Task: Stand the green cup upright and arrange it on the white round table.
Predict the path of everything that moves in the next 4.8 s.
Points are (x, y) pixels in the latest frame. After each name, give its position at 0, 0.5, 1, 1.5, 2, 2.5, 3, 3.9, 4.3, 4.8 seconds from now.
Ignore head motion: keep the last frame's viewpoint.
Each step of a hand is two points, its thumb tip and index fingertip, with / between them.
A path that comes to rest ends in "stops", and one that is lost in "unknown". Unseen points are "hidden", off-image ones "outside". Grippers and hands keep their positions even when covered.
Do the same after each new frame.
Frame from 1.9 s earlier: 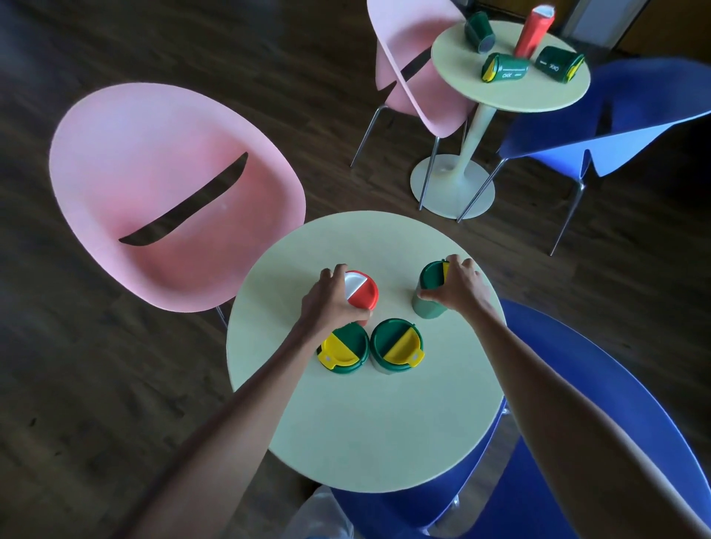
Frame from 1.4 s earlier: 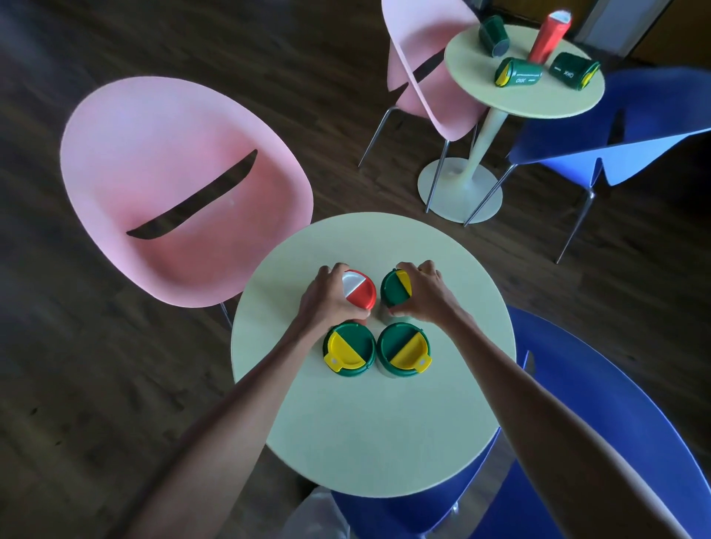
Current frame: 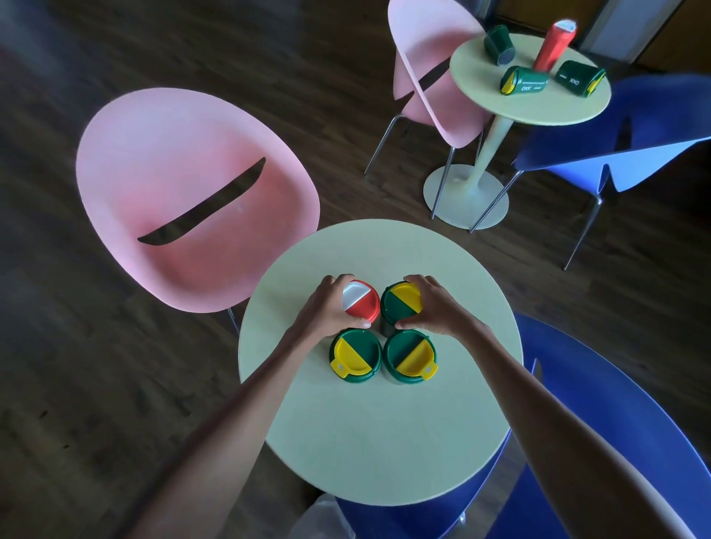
left hand: (369, 325)/(353, 277) (346, 319)/(326, 290) (362, 384)/(339, 332) (359, 384)/(336, 335) (375, 323)/(340, 280) (372, 322)/(346, 276) (373, 322)/(345, 275) (362, 385)/(339, 333) (361, 346)/(321, 301) (374, 319)/(344, 273)
right hand: (395, 324)/(405, 275) (423, 315)/(439, 305) (397, 383)/(427, 339) (397, 382)/(426, 340) (399, 323)/(437, 282) (393, 322)/(418, 278) (394, 323)/(418, 279) (402, 387)/(425, 340) (408, 346)/(442, 310) (392, 324)/(408, 276)

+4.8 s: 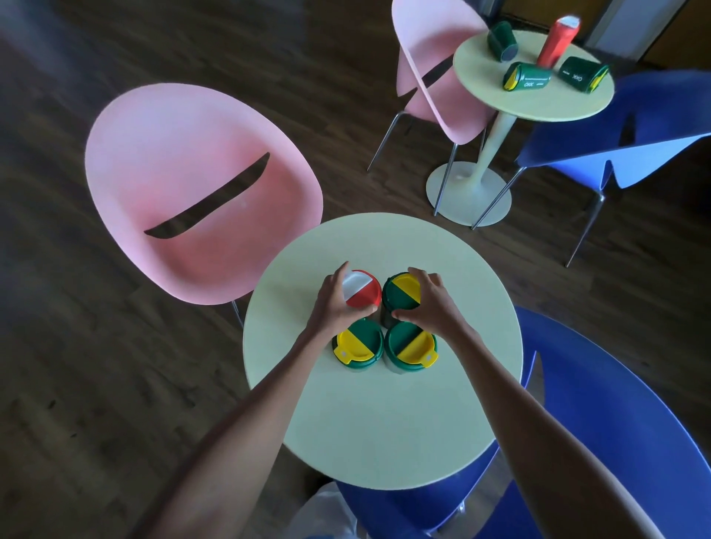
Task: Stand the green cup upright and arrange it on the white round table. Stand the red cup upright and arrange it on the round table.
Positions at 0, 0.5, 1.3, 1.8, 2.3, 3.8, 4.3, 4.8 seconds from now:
left hand: (376, 308)/(347, 263) (376, 306)/(347, 263) (368, 333)/(355, 307) (530, 513)/(533, 461) outside outside unknown
right hand: (393, 312)/(410, 266) (392, 313)/(409, 267) (440, 337)/(454, 312) outside outside unknown

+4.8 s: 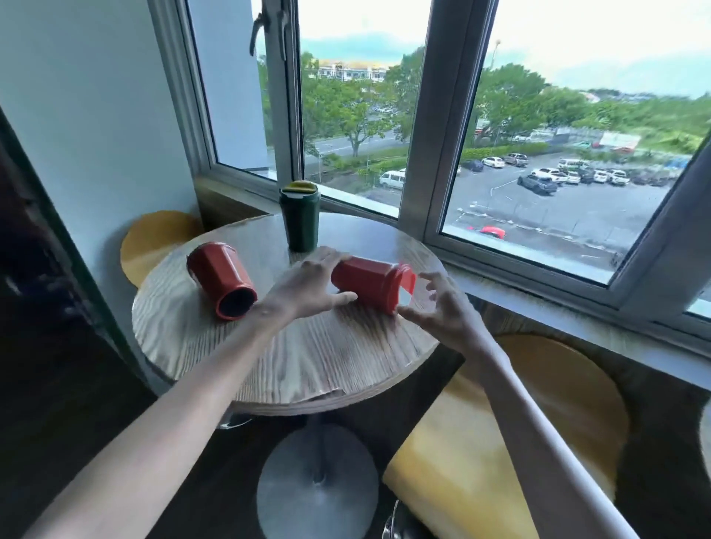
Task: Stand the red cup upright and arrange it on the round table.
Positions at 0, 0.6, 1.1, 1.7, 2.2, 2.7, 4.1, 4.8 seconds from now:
red cup with white lid flap: (372, 283) (375, 278) (383, 236) (383, 263) (382, 264) stops
red cup with white lid flap: (221, 280) (221, 280) (221, 280) (221, 280) (221, 280) (221, 280) (226, 240) (239, 268)
left hand: (357, 297)/(346, 256) (351, 288)/(351, 251) (372, 269)/(363, 238) (367, 270)/(365, 246) (363, 269)/(358, 256) (206, 255)/(206, 258) (215, 251)/(188, 222) (238, 285)/(211, 258)
right hand: (395, 310)/(419, 273) (384, 303)/(405, 258) (390, 242)/(408, 207) (389, 259)/(400, 229) (391, 271)/(408, 253) (278, 268)/(285, 256) (235, 245)/(241, 222) (248, 281)/(259, 258)

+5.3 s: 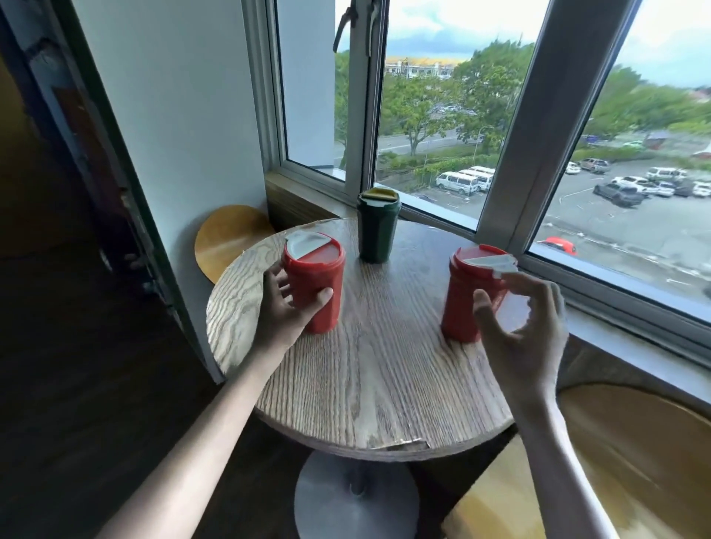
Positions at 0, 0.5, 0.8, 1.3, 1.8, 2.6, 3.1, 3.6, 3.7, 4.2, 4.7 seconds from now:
red cup with white lid flap: (474, 293) (476, 294) (463, 286) (408, 259) (404, 264) stops
red cup with white lid flap: (315, 282) (314, 282) (323, 275) (341, 251) (345, 259) stops
left hand: (331, 296)/(295, 266) (330, 293)/(297, 265) (344, 285)/(306, 256) (359, 259)/(323, 235) (353, 276)/(327, 246) (356, 285)/(329, 249) (359, 282)/(327, 249) (361, 282)/(327, 248) (361, 281)/(327, 247) (311, 295)/(292, 271) (305, 295)/(291, 271)
right hand: (483, 295)/(501, 277) (451, 300)/(513, 269) (440, 289)/(497, 256) (392, 266)/(436, 231) (376, 279)/(426, 252) (388, 283)/(424, 259) (390, 289)/(424, 257) (389, 288)/(423, 257) (387, 283)/(427, 255) (425, 178)/(442, 165) (370, 209)/(374, 180)

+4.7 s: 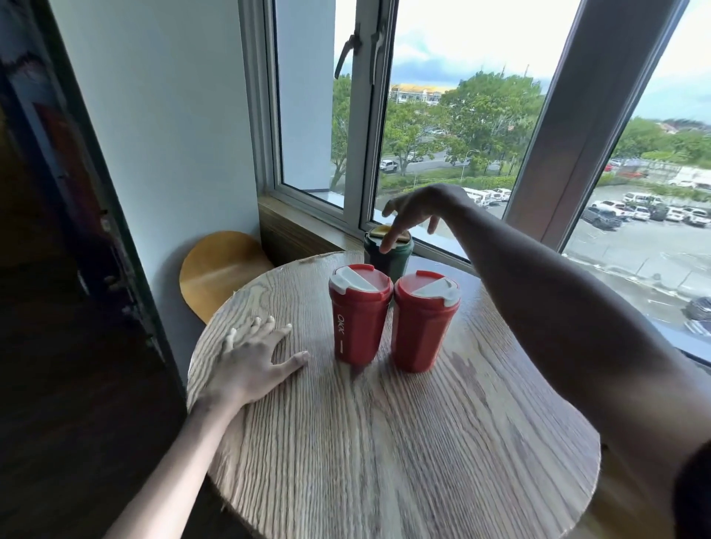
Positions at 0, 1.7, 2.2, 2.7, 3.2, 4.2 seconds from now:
dark green cup with yellow lid flap: (388, 255) hidden hidden (390, 268) stops

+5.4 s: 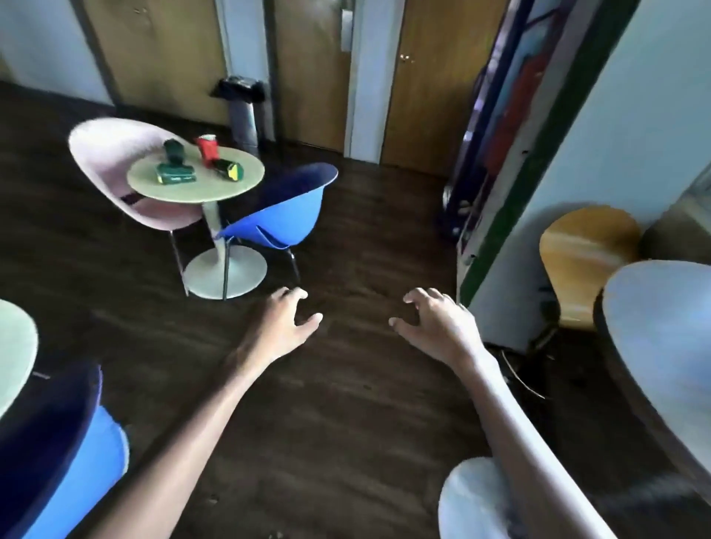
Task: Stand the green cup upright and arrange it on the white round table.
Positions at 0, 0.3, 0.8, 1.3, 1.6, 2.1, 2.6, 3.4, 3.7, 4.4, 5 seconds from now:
green cup with yellow flap and white lettering: (176, 173) (176, 173) (176, 173) (176, 173) (176, 173) (176, 173) (176, 173) (167, 152) (160, 134) (170, 152) (171, 153)
left hand: (316, 318)/(303, 303) (243, 287)/(229, 281) (219, 220)/(206, 220) (183, 179)/(168, 176) (160, 171)/(149, 170) (162, 163)/(154, 165) (169, 169)/(152, 178) (159, 143)/(150, 151) (160, 131)/(147, 132) (171, 156)/(161, 148) (171, 151)/(160, 147)
right hand: (390, 318)/(405, 295) (292, 275)/(305, 257) (256, 211)/(263, 203) (215, 169)/(219, 165) (188, 164)/(193, 161) (183, 156)/(189, 155) (182, 160)/(184, 160) (177, 156)/(176, 152) (168, 134)/(170, 133) (177, 159)/(176, 149) (181, 159)/(182, 153)

